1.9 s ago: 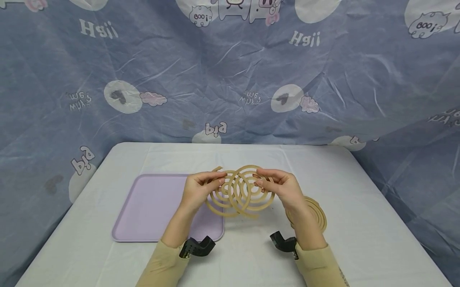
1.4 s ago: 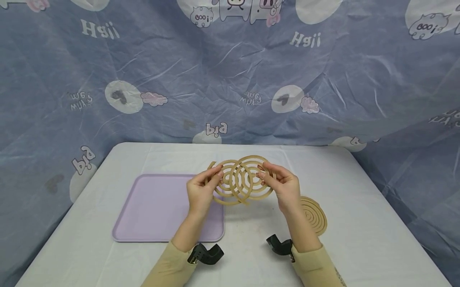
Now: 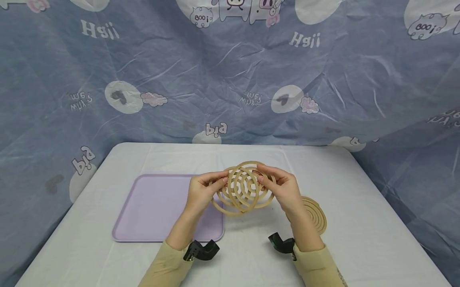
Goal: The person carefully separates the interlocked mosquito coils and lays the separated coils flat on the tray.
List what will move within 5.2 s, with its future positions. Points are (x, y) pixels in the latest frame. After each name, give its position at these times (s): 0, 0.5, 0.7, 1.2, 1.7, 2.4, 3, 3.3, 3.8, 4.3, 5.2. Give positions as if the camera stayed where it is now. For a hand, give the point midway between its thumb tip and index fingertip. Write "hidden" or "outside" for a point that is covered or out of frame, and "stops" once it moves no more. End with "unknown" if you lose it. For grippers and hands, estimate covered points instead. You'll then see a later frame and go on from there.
tan spiral mosquito coil: (235, 192) (234, 183) (233, 180) (228, 190) (228, 200) (224, 181) (222, 175) (218, 175) (218, 174) (212, 167) (216, 175)
tan spiral mosquito coil: (254, 185) (253, 177) (253, 175) (255, 185) (257, 198) (260, 178) (259, 172) (255, 173) (255, 171) (258, 163) (249, 175)
left hand: (232, 177) (227, 171) (226, 169) (228, 178) (231, 187) (222, 172) (218, 169) (214, 169) (215, 167) (207, 163) (212, 168)
right hand: (263, 172) (265, 167) (267, 165) (265, 177) (262, 185) (270, 169) (274, 166) (276, 168) (276, 167) (281, 162) (273, 169)

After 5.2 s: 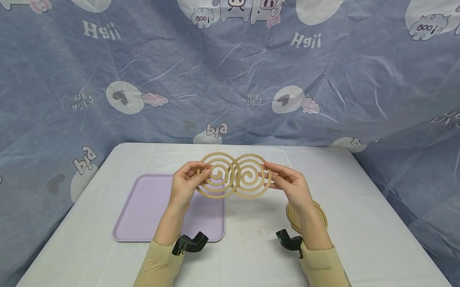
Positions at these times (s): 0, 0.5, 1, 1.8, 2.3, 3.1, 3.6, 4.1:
tan spiral mosquito coil: (217, 175) (219, 176) (215, 177) (180, 176) (162, 181) (160, 188) stops
tan spiral mosquito coil: (250, 175) (252, 186) (244, 185) (222, 176) (207, 183) (202, 189) (200, 189) (200, 192)
left hand: (213, 168) (214, 169) (211, 170) (175, 168) (158, 174) (156, 181) (152, 178) (152, 173)
right hand: (274, 169) (273, 174) (268, 178) (243, 175) (227, 179) (220, 184) (220, 185) (230, 183)

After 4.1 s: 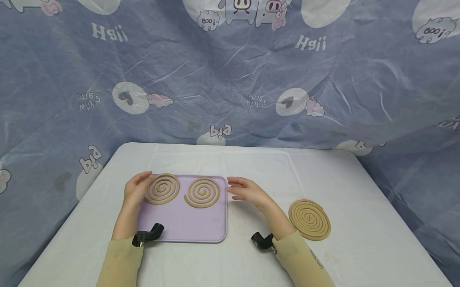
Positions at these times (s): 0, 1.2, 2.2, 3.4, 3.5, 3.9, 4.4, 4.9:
tan spiral mosquito coil: (310, 219) (310, 219) (310, 219) (310, 220) (309, 219) (300, 211) (271, 194) (248, 187)
tan spiral mosquito coil: (310, 219) (310, 219) (310, 219) (310, 220) (309, 219) (300, 211) (271, 194) (248, 187)
left hand: (156, 173) (266, 197) (296, 215) (299, 216) (298, 216) (291, 207) (264, 187) (241, 179)
right hand: (233, 184) (325, 190) (330, 195) (321, 203) (320, 202) (313, 193) (290, 180) (270, 178)

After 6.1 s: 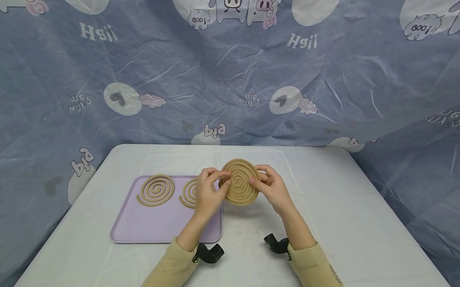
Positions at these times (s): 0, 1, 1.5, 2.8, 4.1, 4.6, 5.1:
left hand: (236, 179) (241, 179) (242, 178) (245, 181) (246, 183) stops
right hand: (255, 175) (247, 177) (246, 178) (248, 178) (249, 181) stops

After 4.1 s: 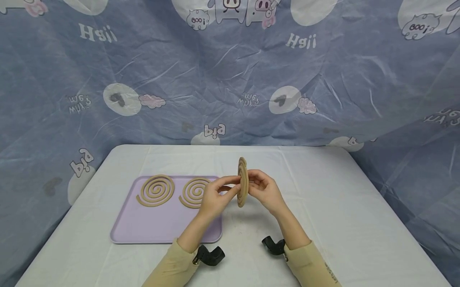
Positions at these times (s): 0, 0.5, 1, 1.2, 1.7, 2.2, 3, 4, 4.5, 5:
tan spiral mosquito coil: (242, 182) (242, 183) (242, 183) (242, 183) (242, 185) (241, 187) (240, 188) (227, 196) (227, 197) (225, 178)
tan spiral mosquito coil: (244, 182) (243, 183) (243, 183) (243, 183) (244, 185) (244, 187) (247, 186) (253, 194) (254, 195) (250, 177)
left hand: (246, 182) (246, 184) (245, 185) (244, 184) (243, 181) (244, 182) (243, 183) (224, 189) (226, 191) (224, 173)
right hand: (248, 181) (248, 182) (247, 182) (249, 183) (248, 181) (247, 179) (250, 179) (264, 182) (262, 183) (262, 168)

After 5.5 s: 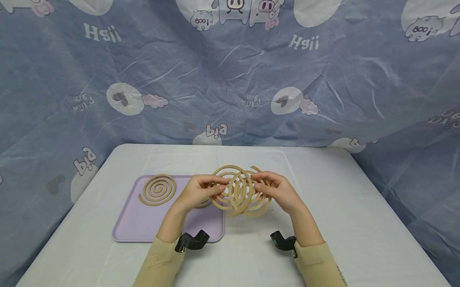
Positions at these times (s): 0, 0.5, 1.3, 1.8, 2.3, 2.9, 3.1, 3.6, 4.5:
tan spiral mosquito coil: (230, 190) (232, 189) (219, 170) (219, 169) (220, 173) (213, 175) (210, 181) (194, 190) (157, 214)
tan spiral mosquito coil: (252, 192) (254, 192) (262, 174) (260, 174) (258, 178) (247, 186) (246, 193) (228, 188) (202, 211)
left hand: (231, 185) (230, 183) (219, 167) (217, 168) (220, 171) (211, 174) (208, 179) (193, 190) (158, 210)
right hand: (259, 181) (259, 181) (276, 166) (275, 165) (273, 171) (268, 175) (263, 181) (251, 182) (223, 202)

